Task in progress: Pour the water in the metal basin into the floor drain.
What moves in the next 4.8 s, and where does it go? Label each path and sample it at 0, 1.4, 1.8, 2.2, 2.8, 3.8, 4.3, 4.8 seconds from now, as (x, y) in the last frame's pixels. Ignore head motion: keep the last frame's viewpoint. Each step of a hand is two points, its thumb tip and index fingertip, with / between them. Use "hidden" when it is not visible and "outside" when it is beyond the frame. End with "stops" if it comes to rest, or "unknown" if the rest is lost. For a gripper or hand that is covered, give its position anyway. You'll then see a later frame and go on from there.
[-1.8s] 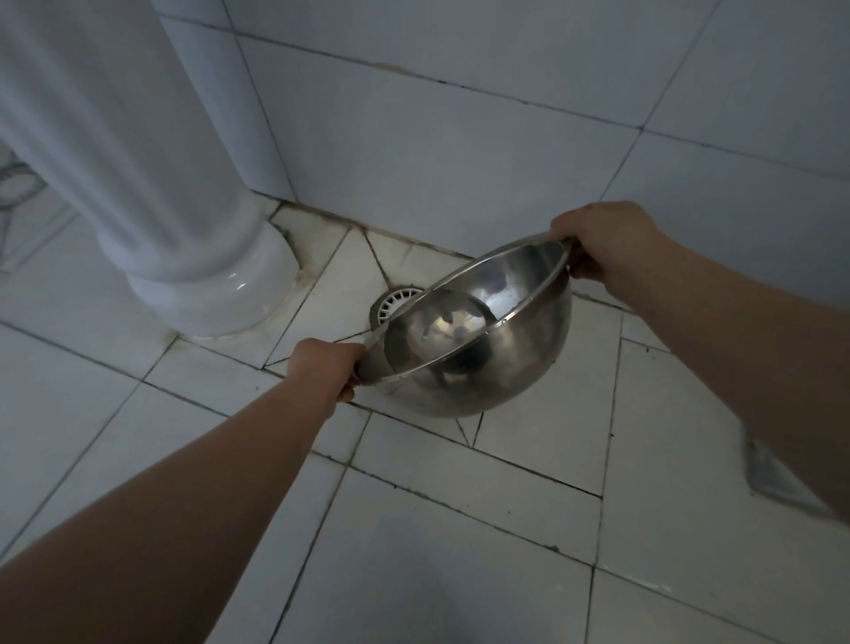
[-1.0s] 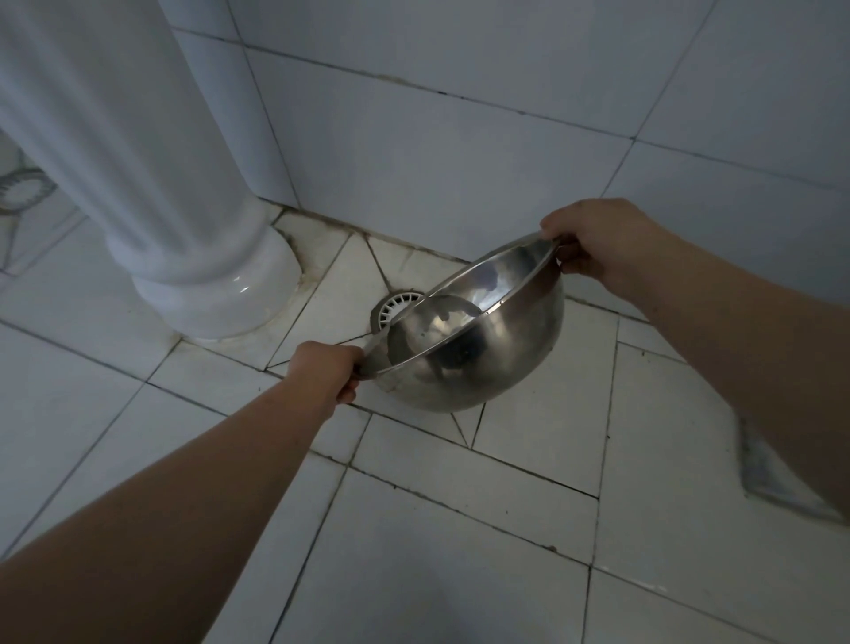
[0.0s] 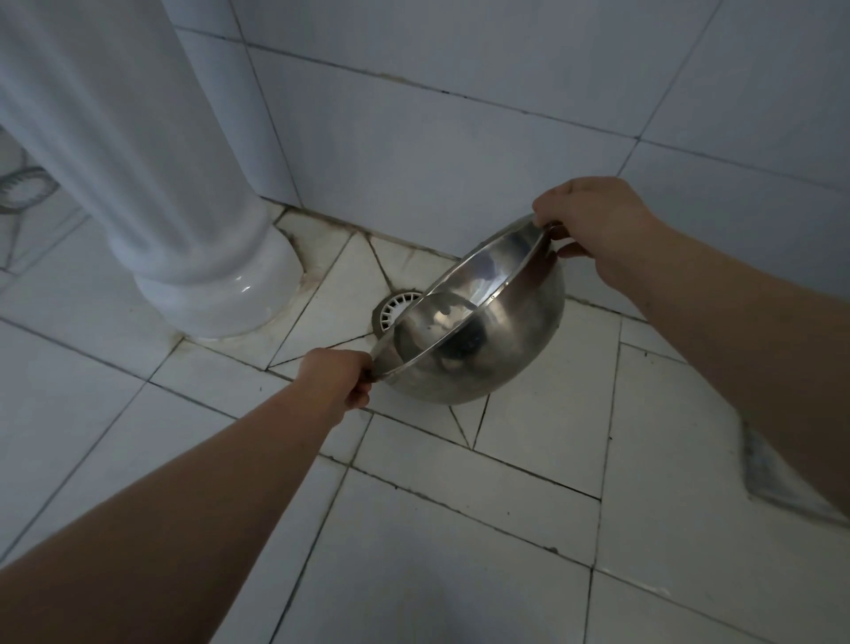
round stainless steel basin: (470, 315) (473, 305) (473, 303) (471, 302) (461, 294) (440, 287) (432, 286) (425, 285)
left hand: (371, 373)/(369, 373) (374, 371)/(379, 378) (378, 373)/(383, 380) (377, 377)/(382, 385) (377, 380)/(383, 386) (376, 381)/(384, 389) stops
right hand: (536, 219)/(537, 212) (504, 209)/(506, 197) (498, 204)/(499, 194) (482, 196)/(484, 187) (455, 180)/(459, 172) (407, 172)/(410, 164) (391, 167)/(394, 152) (373, 170)/(384, 154)

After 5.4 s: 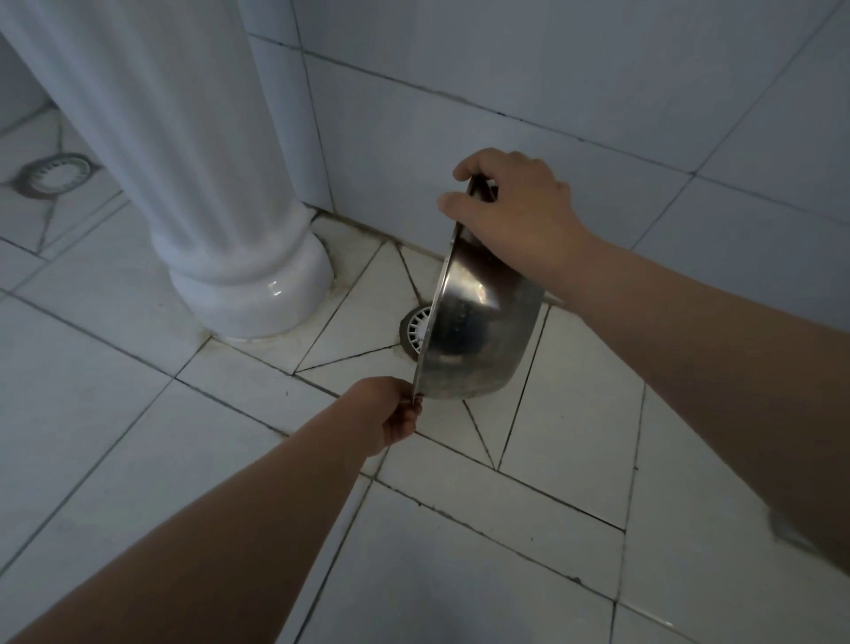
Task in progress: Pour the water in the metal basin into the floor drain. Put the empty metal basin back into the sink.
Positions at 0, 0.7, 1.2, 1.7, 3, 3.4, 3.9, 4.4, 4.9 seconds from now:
round stainless steel basin: (475, 305) (510, 320) (514, 371) (510, 365) hidden hidden hidden hidden hidden
left hand: (407, 397)/(421, 406) (419, 398)/(422, 406) (409, 411)/(413, 404) (408, 405)/(404, 386) unknown
right hand: (443, 191)/(451, 170) (580, 237)/(585, 210) (608, 336)/(624, 333) (610, 350)/(612, 343) unknown

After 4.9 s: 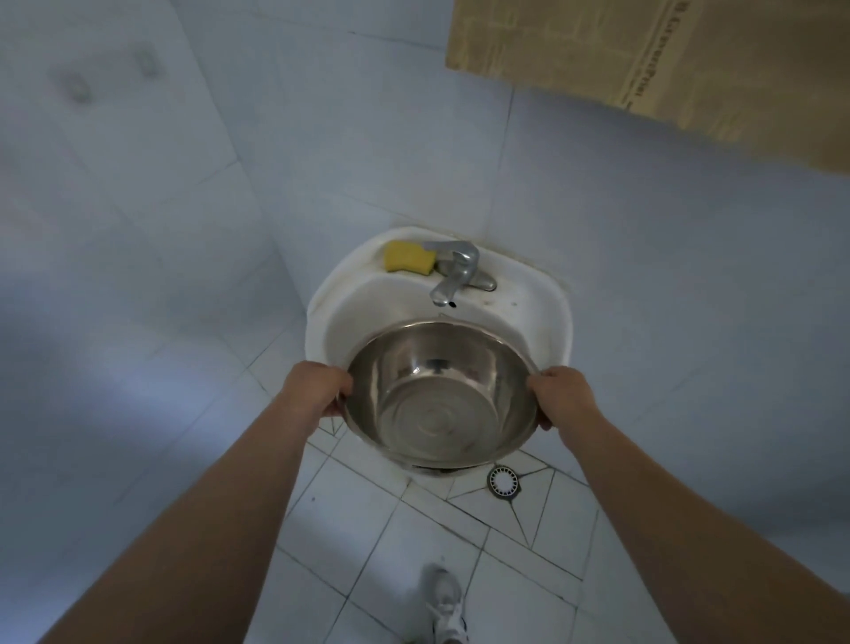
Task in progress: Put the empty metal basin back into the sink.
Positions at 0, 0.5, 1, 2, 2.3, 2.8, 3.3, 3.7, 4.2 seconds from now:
round stainless steel basin: (440, 396) (431, 366) (415, 349) stops
left hand: (348, 394)/(342, 382) (348, 363)/(344, 356) (340, 333)/(350, 328) (344, 327)/(358, 326) (346, 314)/(362, 312) (347, 317)/(362, 312) (343, 327)/(359, 324) (342, 345)/(347, 341) (342, 340)/(345, 344)
right hand: (534, 389)/(532, 397) (512, 360)/(510, 361) (492, 380)/(486, 368) (487, 385)/(480, 371) (478, 393)/(474, 385) (475, 393)/(478, 384) (486, 395)/(483, 382) (492, 385)/(493, 370) (484, 383)/(491, 368)

